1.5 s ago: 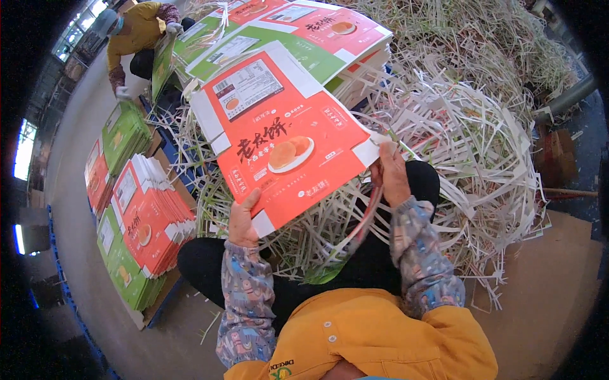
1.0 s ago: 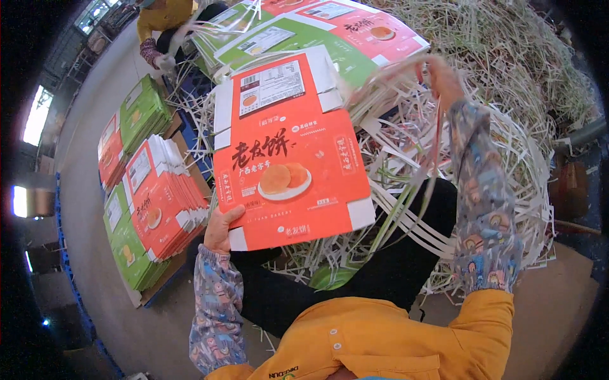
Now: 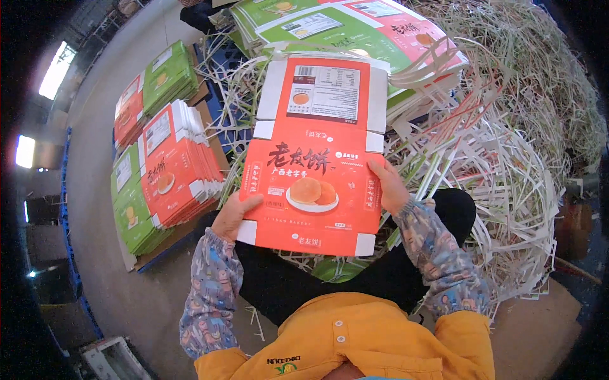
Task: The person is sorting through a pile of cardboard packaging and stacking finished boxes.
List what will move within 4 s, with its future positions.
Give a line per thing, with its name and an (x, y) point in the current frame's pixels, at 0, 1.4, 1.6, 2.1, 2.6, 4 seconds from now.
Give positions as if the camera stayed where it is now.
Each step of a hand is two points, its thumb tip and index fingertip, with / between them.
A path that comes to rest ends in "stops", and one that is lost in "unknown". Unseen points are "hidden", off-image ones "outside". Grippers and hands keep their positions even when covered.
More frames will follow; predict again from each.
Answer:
red flat box blanks: (316, 154) (267, 165) (250, 193) (219, 259) (226, 250) (147, 252)
bunch of white and green trim strips: (324, 54) (336, 76) (342, 103) (320, 66) (464, 139) hidden
left hand: (260, 196)/(264, 187) (226, 243)/(218, 225) (206, 274)/(196, 250) (195, 326)/(184, 304) (214, 317)/(208, 298) (165, 307)/(148, 298)
right hand: (372, 158)/(364, 157) (388, 116)/(387, 113) (393, 120)/(395, 119) (397, 39)/(390, 48) (581, 109)/(577, 94) (294, 120)/(286, 115)

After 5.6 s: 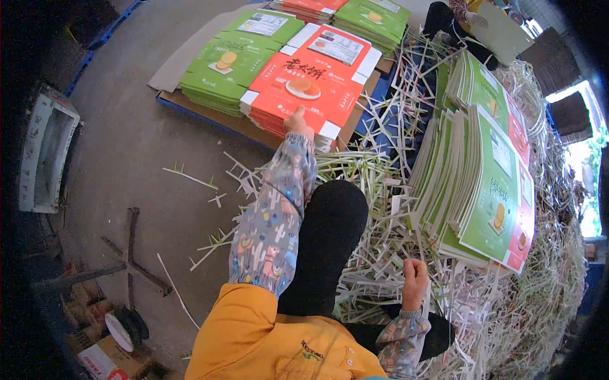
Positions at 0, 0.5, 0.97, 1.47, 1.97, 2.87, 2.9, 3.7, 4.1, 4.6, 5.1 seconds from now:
red flat box blanks: (310, 75) (335, 78) stops
green flat box blanks: (495, 185) (495, 185) (495, 185) (497, 193) (500, 191) (498, 191) (499, 191) (499, 191) (500, 191) (503, 189) (477, 201)
red flat box blanks: (524, 216) (524, 216) (524, 216) (529, 225) (528, 223) (529, 222) (529, 222) (529, 220) (529, 221) (531, 219) (519, 232)
left hand: (306, 108)/(299, 109) (296, 110)/(284, 108) (451, 211)/(454, 209) (452, 236)/(453, 234) (452, 225)/(455, 222) (458, 227)/(460, 225) (459, 227)/(460, 225) (451, 226)/(453, 222) (458, 226)/(461, 223) (464, 218)/(465, 219) (450, 201)/(453, 211)
right hand: (409, 263)/(408, 265) (414, 274)/(414, 273) (466, 246)/(461, 244) (466, 243)/(460, 240) (482, 238)/(477, 240) (473, 234)/(466, 235) (473, 234)/(466, 235) (480, 234)/(473, 235) (477, 230)/(468, 231) (483, 231)/(476, 230) (445, 256)/(441, 252)

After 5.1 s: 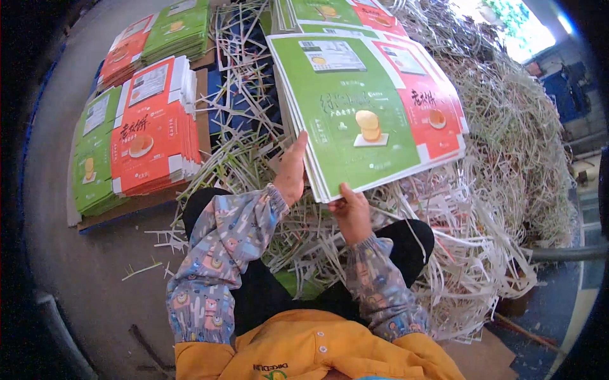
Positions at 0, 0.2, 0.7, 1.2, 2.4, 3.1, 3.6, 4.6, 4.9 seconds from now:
green flat box blanks: (347, 104) (347, 104) (311, 107) (311, 109) (323, 120) (333, 123) (339, 114) (336, 122) (351, 128)
red flat box blanks: (423, 98) (425, 102) (411, 109) (411, 115) (414, 102) (416, 106) (422, 104) (417, 103) (423, 106)
green cardboard trim strip: hidden hidden hidden hidden (346, 205) (352, 209) (406, 194) hidden hidden
white cardboard trim strip: hidden hidden hidden hidden hidden hidden (286, 149) (301, 182) (298, 188)
left hand: (301, 131)/(319, 136) (330, 157)/(328, 153) (260, 158)/(260, 150) (258, 157)/(257, 147) (306, 192)/(304, 184) (325, 189)/(322, 175) (335, 185)/(336, 173) (333, 221)/(336, 227) (292, 231)/(294, 233)
right hand: (347, 182)/(342, 181) (344, 182)/(336, 184) (451, 165)/(455, 165) (443, 170)/(443, 167) (399, 171)/(391, 162) (390, 192)/(381, 185) (397, 208)/(394, 208) (375, 183)/(365, 176) (398, 187)/(392, 177)

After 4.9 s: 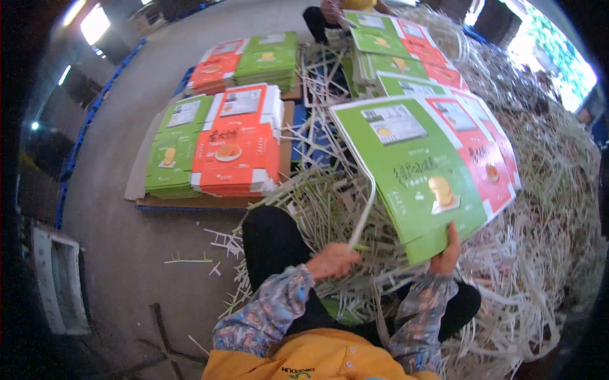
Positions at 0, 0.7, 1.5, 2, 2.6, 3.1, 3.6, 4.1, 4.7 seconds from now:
green flat box blanks: (416, 169) (413, 183) (419, 189) (415, 188) (418, 187) (418, 190) (417, 190) (423, 197) (386, 183)
left hand: (350, 254)/(352, 256) (370, 189)/(372, 186) (320, 194)/(314, 172) (366, 194)/(360, 199) (338, 154)/(339, 157) (327, 162)/(326, 160) (327, 122)/(327, 126) (308, 107)/(302, 107) (358, 231)/(366, 222)
right hand: (450, 226)/(447, 217) (453, 236)/(447, 232) (469, 240)/(461, 231) (464, 239)/(456, 233) (465, 240)/(456, 233) (469, 241)/(460, 233) (465, 244)/(458, 238) (477, 249)/(465, 239) (417, 248)/(413, 239)

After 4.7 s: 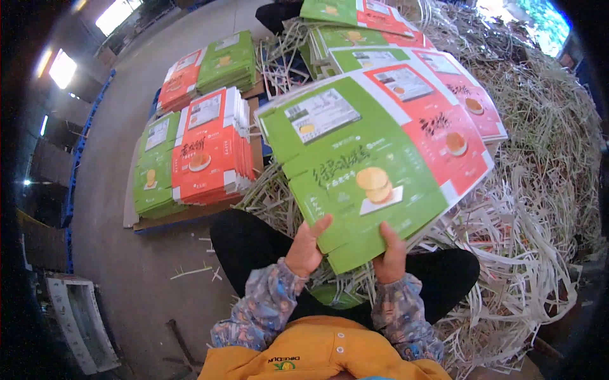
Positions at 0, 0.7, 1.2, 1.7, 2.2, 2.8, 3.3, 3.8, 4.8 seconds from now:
green flat box blanks: (347, 164) (335, 154) (333, 156) (331, 154) (330, 155) (302, 161) (300, 163) (305, 165) (297, 168)
red flat box blanks: (433, 121) (430, 125) (454, 124) (444, 125) (438, 133) (422, 131) (412, 140) stops
left hand: (324, 218)/(334, 207) (307, 203)/(312, 197) (294, 199)/(292, 188) (301, 194)/(300, 181) (287, 189)/(287, 174) (248, 186)/(248, 172) (247, 197)/(251, 183) (249, 196)/(252, 182) (244, 200)/(249, 185)
right hand: (393, 225)/(389, 216) (443, 187)/(441, 180) (453, 184)/(455, 179) (435, 188)/(438, 183) (433, 190)/(438, 183) (438, 193)/(438, 189) (443, 199)/(456, 199) (381, 195)/(367, 200) (384, 142)/(390, 125)

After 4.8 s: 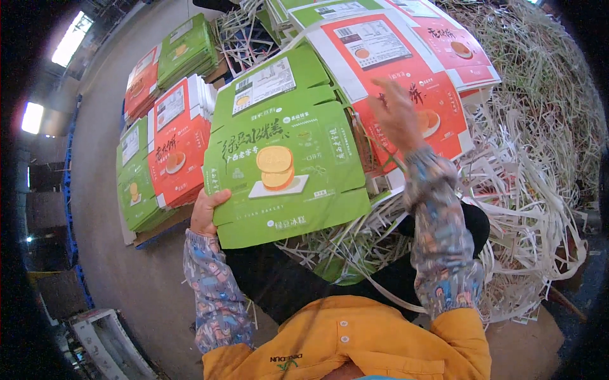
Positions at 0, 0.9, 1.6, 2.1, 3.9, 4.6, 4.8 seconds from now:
green flat box blanks: (278, 144) (189, 223) (309, 101) (362, 133) (82, 223) (109, 172) (144, 172)
left hand: (228, 193)/(230, 174) (142, 289)/(132, 252) (225, 186)/(213, 145) (315, 167)/(317, 161) (76, 238)/(73, 222) (119, 203)/(118, 201) (151, 201)/(151, 200)
right hand: (370, 99)/(374, 80) (329, 66)/(326, 50) (469, 122)/(433, 102) (423, 163)/(419, 159) (310, 204)/(308, 210) (348, 204)/(352, 209) (343, 205)/(348, 209)

